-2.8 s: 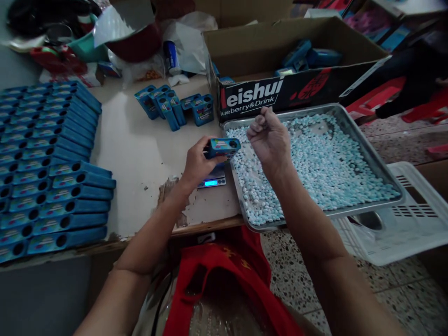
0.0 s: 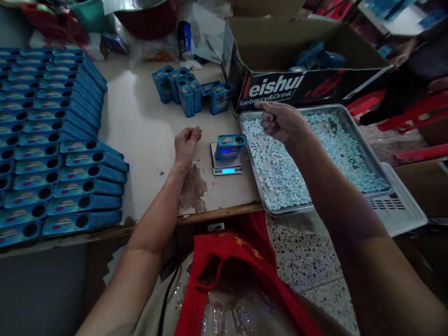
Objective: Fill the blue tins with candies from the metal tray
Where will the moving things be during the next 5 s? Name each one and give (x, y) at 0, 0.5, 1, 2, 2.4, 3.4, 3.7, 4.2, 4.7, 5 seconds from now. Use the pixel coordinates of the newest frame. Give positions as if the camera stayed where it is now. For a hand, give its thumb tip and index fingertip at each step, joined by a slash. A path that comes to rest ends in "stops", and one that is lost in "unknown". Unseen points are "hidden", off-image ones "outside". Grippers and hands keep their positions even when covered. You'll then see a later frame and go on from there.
blue candy tin: (230, 146) (230, 147) (113, 135) (114, 146) (115, 144) (102, 138) (97, 136) stops
blue candy tin: (220, 99) (215, 100) (218, 122) (228, 149) (228, 149) (228, 149) (228, 149) (254, 131) (233, 132) (225, 145)
left hand: (201, 124)/(199, 134) (233, 156)/(233, 139) (129, 133)/(112, 116) (130, 135)/(114, 141) (133, 148)/(122, 135) (148, 157)/(147, 147) (215, 160)/(209, 134) (250, 142)/(250, 128) (241, 142)/(227, 130) (233, 154)/(220, 141)
right hand: (253, 103)/(256, 109) (226, 101)/(224, 94) (227, 123)/(233, 128) (186, 184)/(185, 172) (193, 168)/(189, 166) (278, 154)/(286, 151) (262, 131)/(267, 132) (264, 99)/(259, 99) (286, 110)/(284, 107) (257, 172)/(249, 156)

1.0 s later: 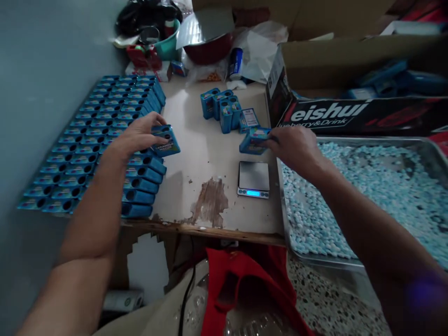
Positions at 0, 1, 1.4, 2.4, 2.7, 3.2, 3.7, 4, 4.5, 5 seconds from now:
blue candy tin: (165, 141) (163, 149) (164, 148) (156, 142) stops
blue candy tin: (255, 141) (260, 171) (260, 171) (260, 171) (260, 171) (294, 158) (269, 155) (258, 165) (261, 169) (261, 169)
left hand: (176, 141)/(167, 125) (176, 142)/(163, 145) (176, 152)/(170, 141) (186, 163)/(186, 154) (244, 177)/(243, 151) (286, 167)/(289, 152) (276, 167)/(263, 151) (264, 176)/(253, 159) (241, 182)/(234, 152) (244, 174)/(238, 158)
right hand: (265, 144)/(270, 149) (212, 193)/(213, 181) (221, 180)/(218, 176) (320, 185)/(331, 184) (304, 158)/(310, 160) (313, 130)/(307, 127) (339, 143)/(338, 138) (288, 199)/(283, 179) (300, 196)/(310, 196) (306, 193)/(310, 190)

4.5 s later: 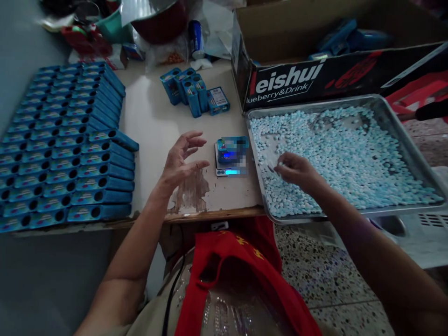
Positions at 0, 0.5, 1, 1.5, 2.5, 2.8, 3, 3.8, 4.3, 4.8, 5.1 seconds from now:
blue candy tin: (232, 149) (232, 149) (232, 149) (232, 149) (232, 149) (232, 149) (229, 147) (231, 148) (265, 127) (292, 140) (289, 140)
handful of pale blue candies: hidden hidden hidden hidden hidden hidden hidden hidden (324, 138) (338, 129) (343, 127)
left hand: (211, 165)/(201, 136) (213, 157)/(207, 142) (219, 163)/(215, 146) (213, 161)/(208, 143) (208, 153)/(202, 142) (211, 156)/(206, 143) (228, 161)/(220, 138) (224, 159)/(214, 140) (268, 136)/(262, 121) (292, 150)/(292, 136) (288, 148)/(288, 133)
right hand: (271, 168)/(280, 167) (276, 164)/(278, 161) (245, 144)/(246, 139) (235, 145)/(235, 144) (269, 177)/(271, 171) (287, 154)/(288, 156) (285, 137)/(292, 154) (265, 183)/(263, 180) (338, 116)/(323, 128) (346, 81)/(319, 97) (354, 87)/(339, 113)

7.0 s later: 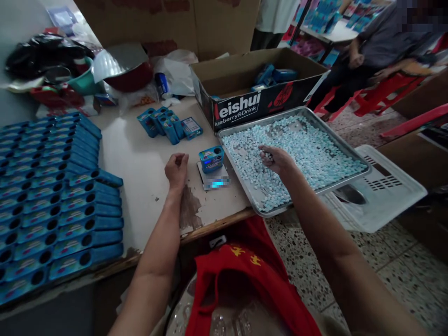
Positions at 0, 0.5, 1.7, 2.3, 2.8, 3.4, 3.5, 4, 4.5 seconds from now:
blue candy tin: (211, 159) (211, 159) (211, 159) (211, 159) (211, 159) (211, 159) (211, 159) (217, 152) (105, 153)
handful of pale blue candies: (267, 158) (253, 155) hidden (256, 157) (241, 148) hidden hidden hidden hidden
left hand: (187, 155)/(185, 157) (189, 156)/(186, 157) (192, 156)/(188, 157) (190, 160)/(187, 156) (191, 161)/(190, 158) (192, 163)/(191, 159) (193, 163)/(191, 160) (220, 163)/(220, 149) (116, 155)/(112, 143)
right hand: (259, 148)/(262, 146) (243, 148)/(244, 146) (219, 149)/(221, 142) (247, 150)/(246, 151) (229, 143)/(231, 140) (213, 147)/(225, 144) (209, 142)/(221, 145) (226, 135)/(230, 140) (180, 118)/(178, 121)

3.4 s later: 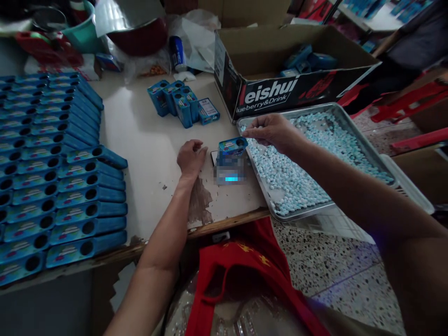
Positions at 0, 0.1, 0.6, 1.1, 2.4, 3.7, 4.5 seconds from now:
blue candy tin: (232, 151) (232, 151) (239, 143) (107, 126) hidden (100, 145) (100, 145)
blue candy tin: (208, 111) (208, 111) (208, 111) (205, 115) (214, 121) (226, 153) (226, 153)
left hand: (203, 150)/(203, 146) (204, 150)/(203, 146) (237, 154)/(239, 139) (119, 130)/(114, 115) (171, 143)/(174, 131) (189, 157)/(189, 156) (213, 159)/(203, 146)
right hand: (235, 135)/(250, 135) (231, 130)/(245, 135) (249, 124)/(253, 131) (197, 96)/(193, 100) (225, 116)/(224, 119) (264, 186)/(256, 166) (292, 135)/(294, 144)

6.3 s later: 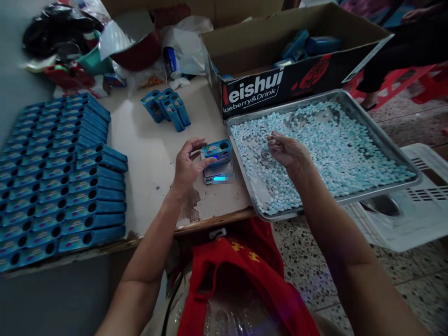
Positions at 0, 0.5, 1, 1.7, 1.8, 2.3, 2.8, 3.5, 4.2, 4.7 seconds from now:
left hand: (216, 155)/(204, 142) (198, 151)/(191, 143) (200, 159)/(192, 147) (202, 163)/(195, 148) (200, 163)/(194, 148) (195, 156)/(187, 147) (208, 164)/(199, 146) (222, 168)/(210, 144) (206, 168)/(199, 148) (209, 165)/(201, 144)
right hand: (267, 136)/(274, 134) (257, 137)/(257, 127) (225, 143)/(231, 140) (214, 143)/(217, 138) (226, 137)/(227, 134) (271, 165)/(273, 157) (276, 142)/(289, 150) (251, 153)/(259, 152) (212, 139)/(222, 141) (216, 130)/(227, 133)

